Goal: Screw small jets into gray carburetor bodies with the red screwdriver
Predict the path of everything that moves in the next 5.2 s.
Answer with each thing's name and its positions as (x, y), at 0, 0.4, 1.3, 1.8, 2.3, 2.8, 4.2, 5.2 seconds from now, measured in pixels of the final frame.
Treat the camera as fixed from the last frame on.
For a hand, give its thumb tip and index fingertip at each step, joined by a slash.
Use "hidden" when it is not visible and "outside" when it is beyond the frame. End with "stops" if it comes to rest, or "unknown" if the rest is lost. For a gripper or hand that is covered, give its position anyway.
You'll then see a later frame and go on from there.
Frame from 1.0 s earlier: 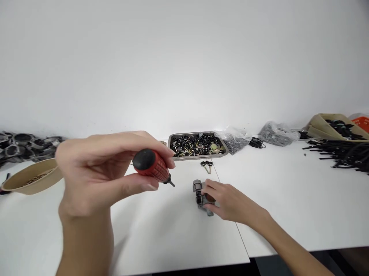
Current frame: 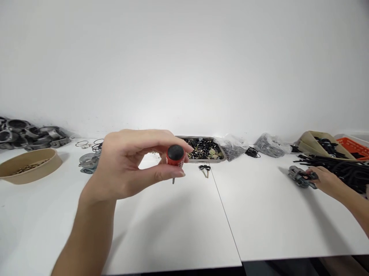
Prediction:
red-handled screwdriver: (175, 159) (184, 158) (179, 167) (181, 170) stops
gray carburetor body: (302, 177) (318, 174) (318, 174) (318, 174) (318, 174) (318, 174) hidden hidden
gray carburetor body: (90, 163) (90, 163) (90, 163) (90, 163) (90, 160) (134, 163) (202, 204) (202, 203)
brass shaft with black lever: hidden hidden hidden hidden hidden hidden (183, 144) (188, 167)
left hand: (184, 173)/(197, 150) (190, 167)/(200, 156) (179, 170)/(178, 168) (161, 166)/(161, 163) (104, 157)/(96, 152) (139, 158)/(135, 155) (199, 198)/(206, 187) (189, 170)/(186, 163)
right hand: (312, 177)/(307, 175) (291, 171)/(281, 164) (226, 162)/(221, 164) (225, 165)/(220, 167) (223, 166)/(218, 168) (221, 166)/(216, 168) (183, 145)/(180, 142) (189, 167)/(178, 155)

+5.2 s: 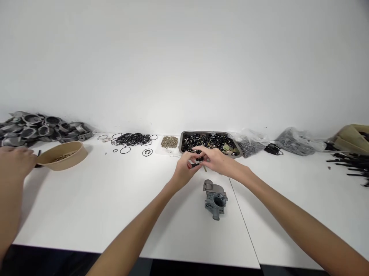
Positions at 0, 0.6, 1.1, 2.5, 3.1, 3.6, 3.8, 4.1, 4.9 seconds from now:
brass shaft with black lever: (201, 162) (206, 171) (187, 180) (195, 193) (195, 193) (204, 197) (211, 198) stops
left hand: (202, 165)/(199, 157) (208, 173)/(204, 170) (190, 178)/(186, 176) (199, 195)/(190, 194) (198, 203)/(192, 196) (207, 209)/(198, 199) (222, 221)/(213, 204) (218, 209)/(210, 203) (212, 195)/(209, 195)
right hand: (202, 162)/(191, 149) (213, 169)/(202, 164) (209, 174)/(202, 180) (209, 177)/(205, 185) (210, 177)/(206, 184) (211, 176)/(208, 184) stops

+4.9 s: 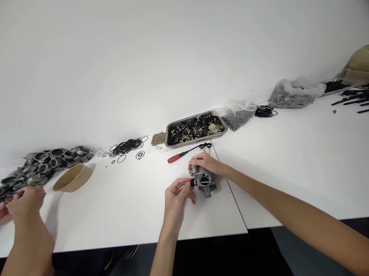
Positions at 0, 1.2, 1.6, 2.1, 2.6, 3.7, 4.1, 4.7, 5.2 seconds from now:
red-handled screwdriver: (181, 155) (181, 155) (181, 155) (181, 155) (181, 155) (181, 155) (180, 158) (131, 150) (138, 152)
left hand: (190, 181)/(192, 181) (189, 182)/(190, 180) (190, 185)/(191, 182) (190, 187)/(191, 180) (195, 189)/(193, 179) (173, 161)/(174, 158) (179, 161)/(179, 159) (129, 148)/(131, 148) (137, 150)/(136, 150)
right hand: (190, 163)/(190, 170) (190, 163)/(190, 170) (189, 163)/(190, 170) (190, 163)/(190, 170) (190, 163)/(190, 170) (189, 163)/(189, 170) (188, 163)/(188, 170) (184, 164)/(186, 171) (183, 165)/(184, 172)

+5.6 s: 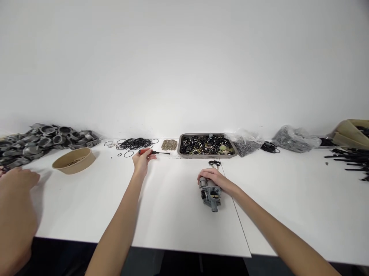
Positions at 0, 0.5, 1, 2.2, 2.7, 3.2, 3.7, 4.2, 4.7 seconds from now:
red-handled screwdriver: (152, 153) (152, 151) (174, 155) (180, 159) (184, 163) (185, 162) (179, 158) (175, 156) (175, 157)
tiny brass screw: (170, 154) (174, 154) (200, 166) (203, 171) (204, 176) (205, 175) (204, 170) (199, 166) (199, 168)
left hand: (151, 149)/(150, 149) (151, 146)/(149, 147) (171, 151)/(172, 151) (179, 155)/(179, 155) (183, 161)/(184, 160) (183, 159)/(184, 157) (176, 153)/(176, 153) (171, 151)/(171, 151) (171, 152)/(170, 152)
right hand: (200, 173)/(199, 180) (202, 171)/(201, 172) (201, 172)/(199, 168) (201, 175)/(203, 175) (204, 178)/(205, 178) (204, 178)/(204, 178) (215, 158)/(212, 156) (222, 148)/(222, 146) (226, 148)/(224, 147)

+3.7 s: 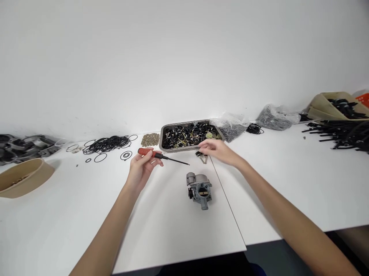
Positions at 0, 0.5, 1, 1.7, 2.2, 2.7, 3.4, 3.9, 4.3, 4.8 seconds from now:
red-handled screwdriver: (159, 156) (153, 154) (153, 156) (153, 156) (154, 157) (154, 156) (149, 154) (176, 141) (190, 155) (194, 157)
round brass plate: hidden (208, 135) (209, 137) (203, 185) (203, 190) stops
tiny brass screw: (189, 165) (184, 162) (184, 164) (184, 165) (185, 167) (185, 167) (187, 169) (200, 180) (205, 185) (204, 185)
left hand: (153, 151)/(154, 150) (147, 150)/(147, 149) (147, 150)/(147, 150) (149, 151)/(148, 151) (149, 152)/(149, 151) (149, 153)/(150, 151) (142, 149)/(144, 146) (178, 134)/(180, 134) (196, 155)/(195, 150) (202, 157)/(199, 153)
right hand: (201, 149)/(198, 147) (208, 136)/(208, 134) (212, 136)/(210, 135) (202, 184)/(198, 184) (202, 192)/(196, 190) (199, 187)/(190, 180) (212, 204)/(184, 177) (202, 209)/(187, 195) stops

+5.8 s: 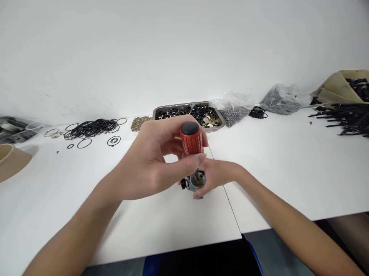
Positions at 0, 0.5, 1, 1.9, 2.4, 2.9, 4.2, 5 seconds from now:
red-handled screwdriver: (193, 149) (193, 149) (195, 151) (195, 140) (205, 153) (201, 156) (201, 160) (202, 153)
left hand: (205, 158)/(214, 150) (206, 162)/(215, 153) (207, 163)/(214, 156) (209, 137)/(210, 113) (219, 163)/(249, 131) (221, 164)/(238, 144) (223, 179)/(240, 143) (212, 161)/(234, 132)
right hand: (194, 199)/(179, 185) (200, 175)/(184, 163) (198, 177)/(181, 166) (201, 175)/(180, 168) (198, 178)/(182, 168) (195, 177)/(181, 168) unknown

